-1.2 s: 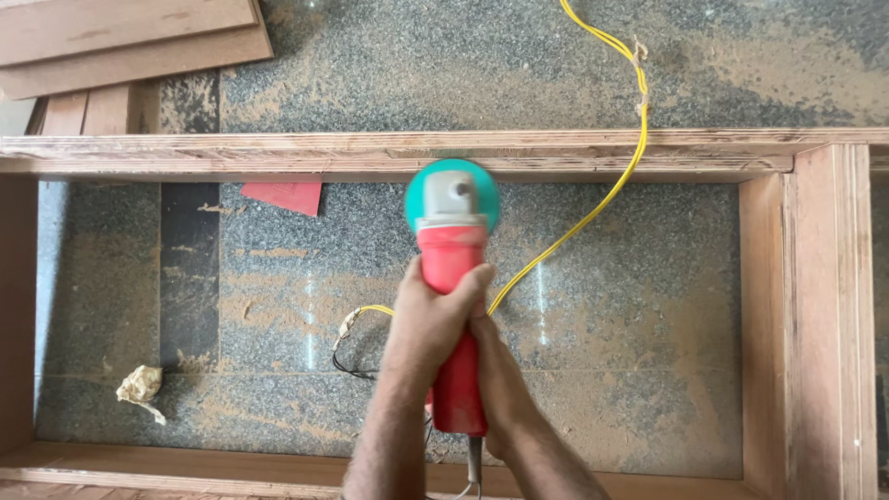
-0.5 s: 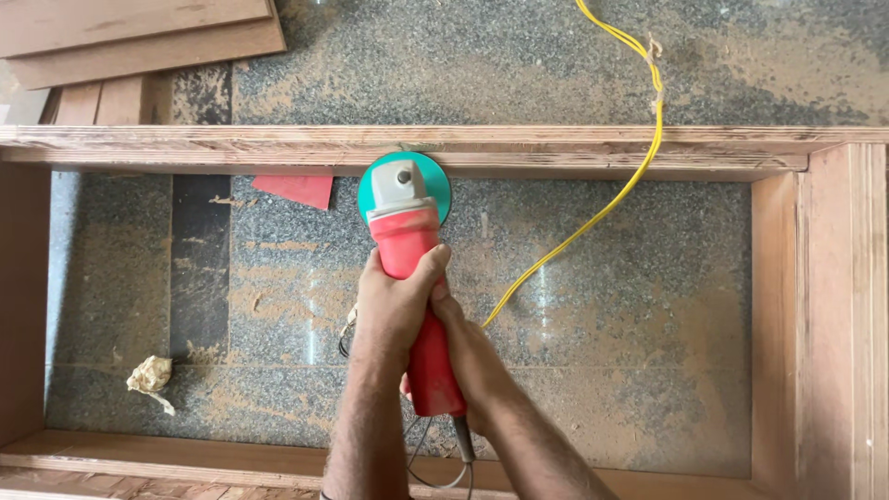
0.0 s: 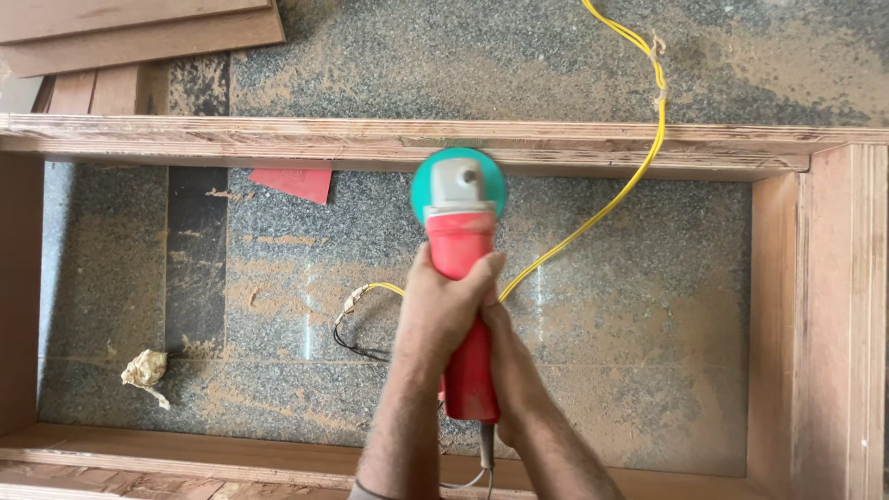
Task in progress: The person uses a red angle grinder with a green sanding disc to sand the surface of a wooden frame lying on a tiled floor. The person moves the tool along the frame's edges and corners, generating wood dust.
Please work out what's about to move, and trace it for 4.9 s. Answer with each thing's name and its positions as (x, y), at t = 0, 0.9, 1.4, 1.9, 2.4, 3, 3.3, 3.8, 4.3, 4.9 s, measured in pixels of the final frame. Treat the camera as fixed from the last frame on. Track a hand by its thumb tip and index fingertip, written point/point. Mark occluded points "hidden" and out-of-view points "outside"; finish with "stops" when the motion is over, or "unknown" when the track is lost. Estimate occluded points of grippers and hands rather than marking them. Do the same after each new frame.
red angle grinder with green sanding disc: (463, 267) (531, 264) (481, 263) (526, 272) (430, 266) (514, 278) (408, 281) (310, 276) (272, 284) (305, 282)
left hand: (496, 258)/(463, 246) (573, 259)/(530, 245) (519, 254)/(483, 243) (566, 266)/(520, 251) (464, 254)/(436, 245) (556, 279)/(507, 255) (439, 273)/(410, 255) (339, 264)/(324, 253) (297, 269)/(288, 258) (330, 269)/(318, 258)
right hand: (498, 294)/(459, 306) (565, 289)/(525, 300) (518, 288)/(475, 298) (557, 297)/(521, 300) (466, 285)/(415, 312) (545, 305)/(496, 302) (441, 305)/(405, 309) (338, 299)/(303, 342) (303, 303)/(274, 351) (332, 303)/(301, 347)

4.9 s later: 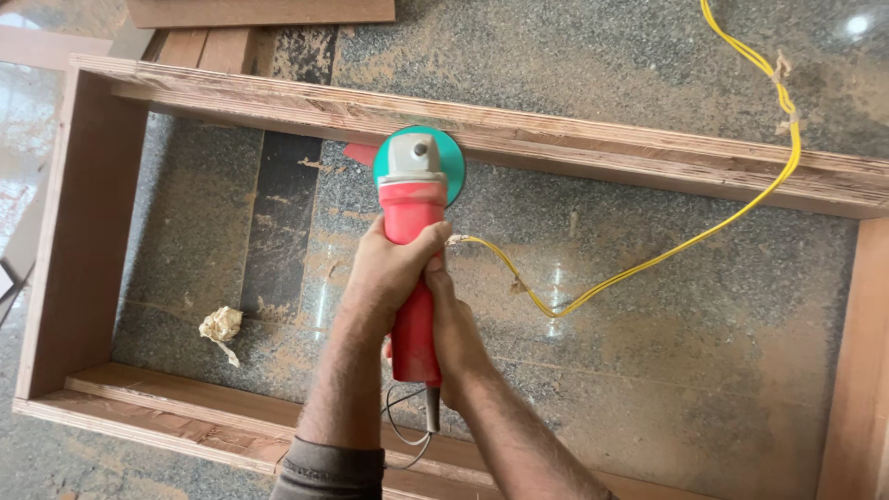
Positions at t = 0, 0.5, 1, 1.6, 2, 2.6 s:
red angle grinder with green sanding disc: (414, 239) (435, 251) (472, 255) (481, 256) (528, 267) (528, 269)
left hand: (444, 229)/(423, 221) (471, 243)/(448, 234) (507, 250)/(477, 240) (517, 250)/(486, 238) (568, 266)/(528, 246) (569, 264)/(529, 246)
right hand: (443, 261)/(394, 301) (469, 272)/(416, 312) (501, 277)/(447, 297) (511, 278)/(456, 295) (560, 295)/(514, 290) (564, 293)/(512, 295)

